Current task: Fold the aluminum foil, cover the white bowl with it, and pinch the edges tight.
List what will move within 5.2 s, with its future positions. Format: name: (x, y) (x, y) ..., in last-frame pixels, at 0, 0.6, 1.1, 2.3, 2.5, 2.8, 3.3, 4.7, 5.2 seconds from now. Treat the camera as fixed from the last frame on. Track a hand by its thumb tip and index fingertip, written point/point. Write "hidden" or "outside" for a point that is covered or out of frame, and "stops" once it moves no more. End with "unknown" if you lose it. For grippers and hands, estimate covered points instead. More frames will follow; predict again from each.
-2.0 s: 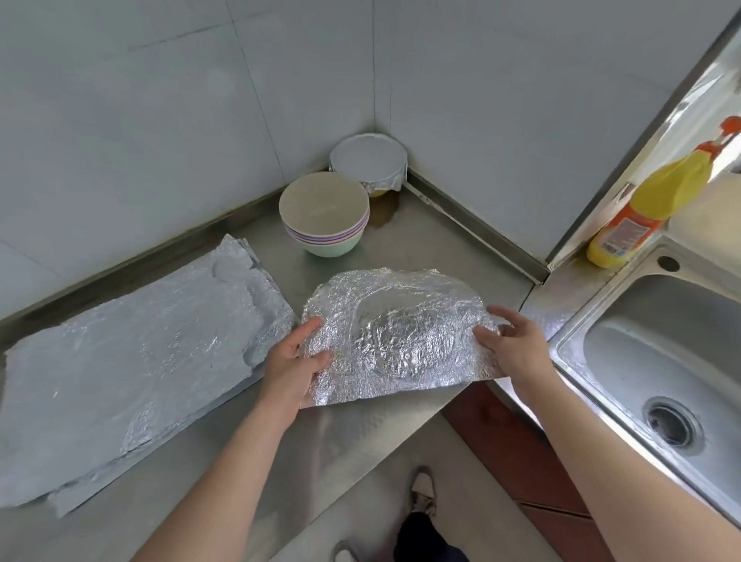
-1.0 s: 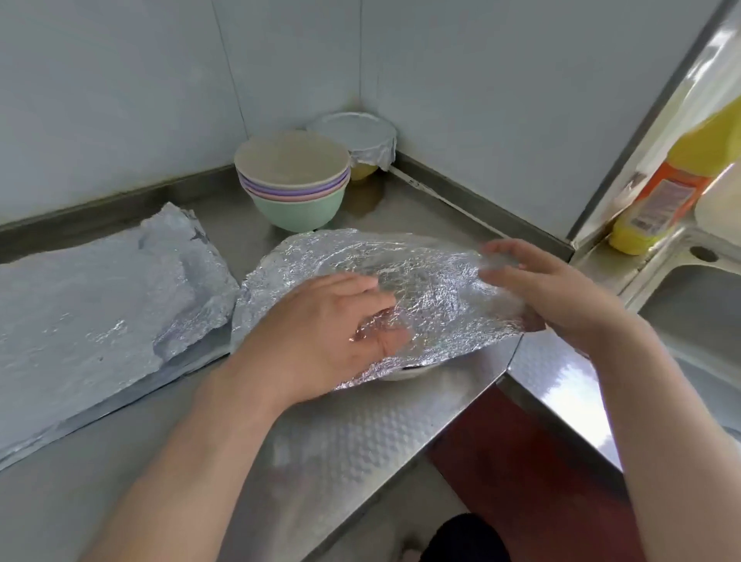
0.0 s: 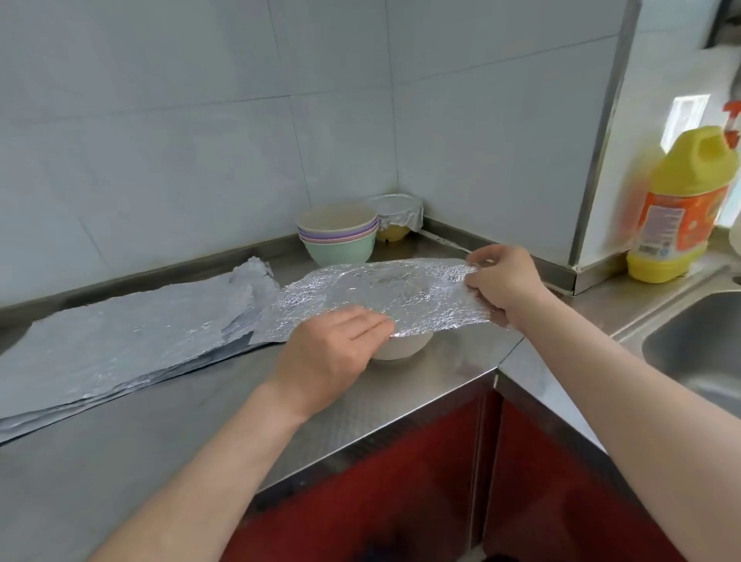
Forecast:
left hand: (377, 332)/(385, 323) (378, 329)/(382, 326) (394, 335)/(400, 334) (372, 331)/(375, 323) (371, 329)/(373, 321) (373, 324)/(377, 323) (384, 329)/(377, 333) (418, 341)/(412, 337) (394, 342)/(393, 333)
right hand: (481, 285)/(469, 262) (396, 307)/(382, 296) (404, 319)/(395, 318) (388, 324)/(384, 325) (384, 328)/(379, 327) (390, 330)/(387, 327) (403, 335)/(399, 330) (426, 336)/(423, 330) (400, 345)/(396, 332)

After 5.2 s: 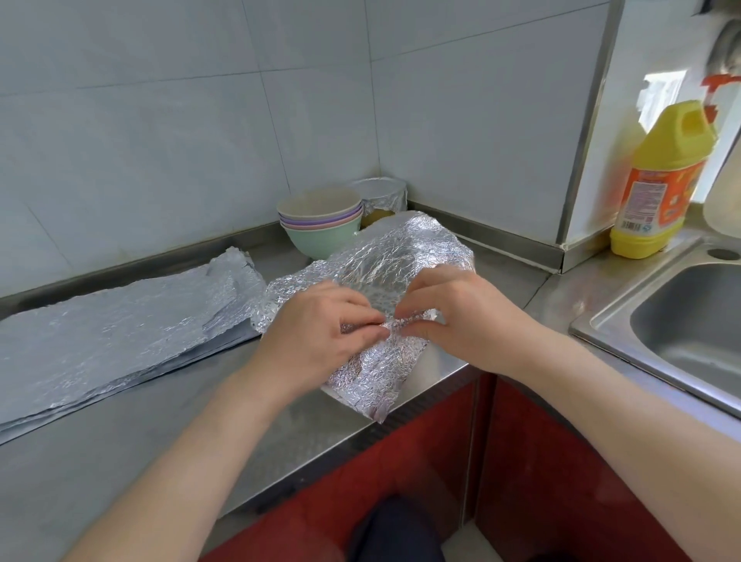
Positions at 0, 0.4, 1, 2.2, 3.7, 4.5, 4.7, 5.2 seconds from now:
crinkled aluminum foil sheet: (376, 290) (382, 283) (363, 307) (374, 283) (371, 300) (366, 295) (371, 298) (361, 294)
left hand: (393, 329)/(391, 320) (393, 322)/(380, 325) (297, 299)/(287, 282) (400, 332)/(399, 317) (373, 327)/(379, 319) (398, 316)/(386, 329) (378, 308)/(380, 314) (381, 336)/(383, 328)
right hand: (398, 332)/(394, 319) (410, 323)/(407, 319) (401, 322)/(396, 314) (407, 322)/(404, 322) (408, 309)/(397, 294) (415, 322)/(407, 318) (429, 303)/(406, 304) (393, 329)/(393, 325)

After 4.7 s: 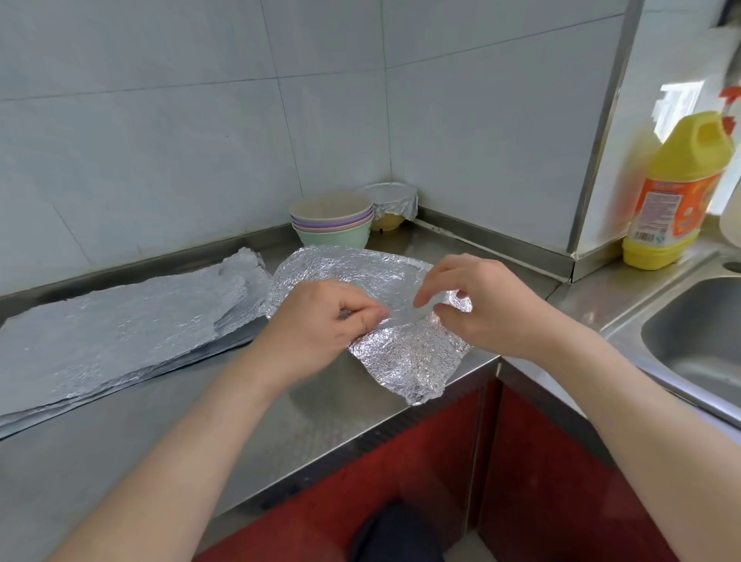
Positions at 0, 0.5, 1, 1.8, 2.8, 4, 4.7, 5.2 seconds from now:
left hand: (386, 311)/(388, 317) (389, 338)/(391, 331) (395, 333)/(395, 330) (396, 311)/(401, 309) (398, 328)/(396, 331) (388, 332)/(390, 321) (402, 310)/(402, 313) (387, 337)/(397, 320)
right hand: (437, 308)/(414, 307) (400, 332)/(400, 328) (388, 332)/(388, 326) (415, 327)/(408, 320) (407, 322)/(400, 321) (384, 335)/(385, 328) (422, 312)/(412, 309) (398, 332)/(391, 325)

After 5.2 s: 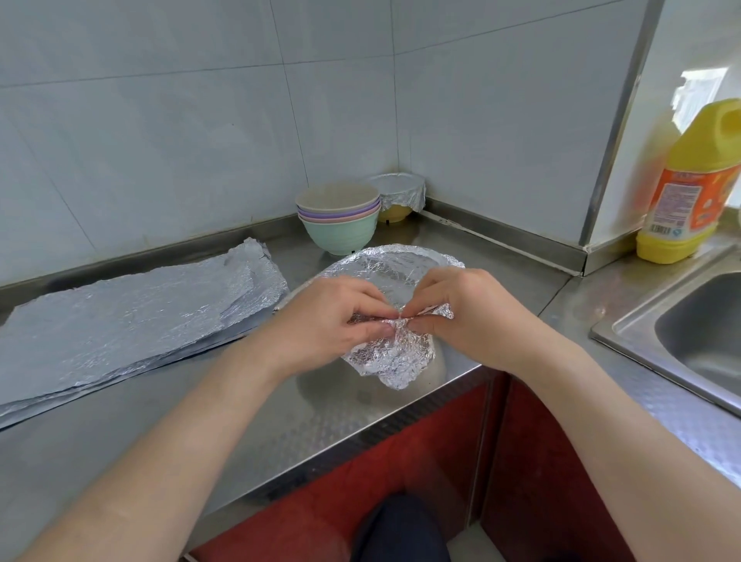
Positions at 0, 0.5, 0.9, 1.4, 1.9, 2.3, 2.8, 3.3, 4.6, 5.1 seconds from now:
left hand: (395, 330)/(405, 312) (404, 322)/(402, 309) (401, 327)/(402, 322) (409, 310)/(401, 317) (405, 330)/(404, 325) (410, 311)/(408, 310) (409, 328)/(410, 321) (416, 305)/(402, 325) (412, 325)/(408, 325) (399, 325)/(400, 321)
right hand: (407, 324)/(399, 318) (420, 321)/(413, 316) (400, 328)/(402, 323) (440, 314)/(431, 311) (397, 327)/(406, 323) (426, 323)/(427, 319) (410, 332)/(409, 323) (437, 327)/(430, 320) (422, 320)/(412, 317) (407, 323)/(404, 319)

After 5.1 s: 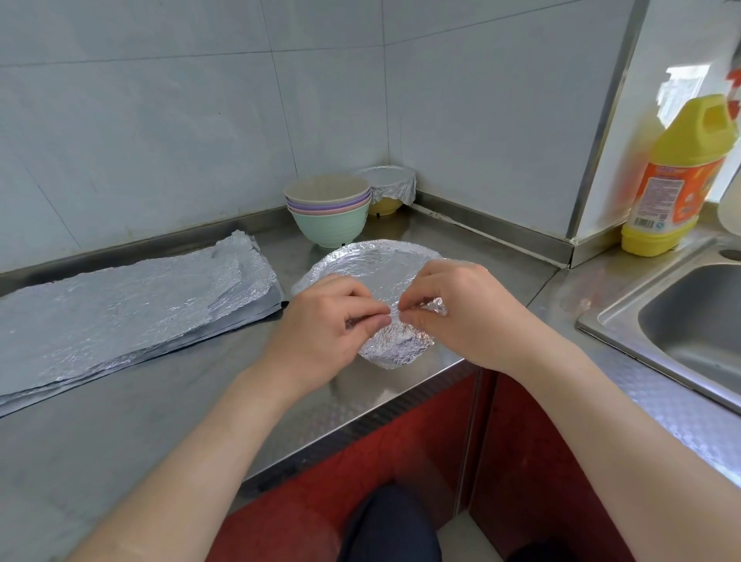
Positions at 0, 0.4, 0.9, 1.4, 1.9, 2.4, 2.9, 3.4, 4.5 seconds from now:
crinkled aluminum foil sheet: (382, 287) (384, 286) (387, 287) (383, 285) (383, 283) (379, 280) (377, 283) (373, 283) (356, 286)
white bowl: hidden (389, 350) (379, 341) (384, 338) (379, 333) (382, 334) (385, 341) (385, 339) hidden
left hand: (389, 315)/(390, 312) (394, 308)/(390, 310) (391, 307)/(393, 306) (394, 323)/(388, 315) (368, 307)/(368, 295) (379, 312)/(371, 314) (402, 322)/(394, 319) (400, 320)/(387, 323) (431, 289)/(421, 292)
right hand: (397, 313)/(394, 310) (410, 318)/(409, 312) (421, 307)/(409, 294) (399, 317)/(398, 314) (408, 311)/(401, 295) (398, 320)/(397, 316) (397, 320)/(393, 317) (421, 310)/(421, 268) (420, 321)/(404, 308)

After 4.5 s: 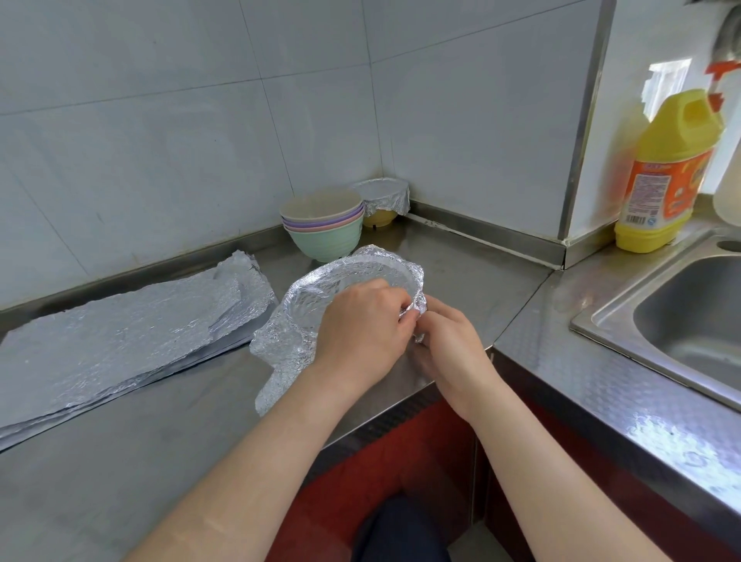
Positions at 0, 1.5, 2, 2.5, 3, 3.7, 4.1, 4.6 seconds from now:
crinkled aluminum foil sheet: (345, 301) (352, 304) (356, 302) (372, 299) (358, 301) (382, 297) (381, 293) (366, 294)
left hand: (418, 300)/(409, 303) (367, 284)/(359, 289) (364, 281)/(350, 272) (367, 281)/(357, 264) (422, 319)/(424, 305) (440, 324)/(433, 297) (444, 319)/(458, 309) (424, 323)/(436, 318)
right hand: (410, 332)/(392, 320) (402, 284)/(396, 270) (414, 280)/(406, 284) (427, 275)/(423, 285) (440, 287)/(433, 309) (462, 266)/(455, 234) (459, 274)/(431, 262) (439, 300)/(410, 300)

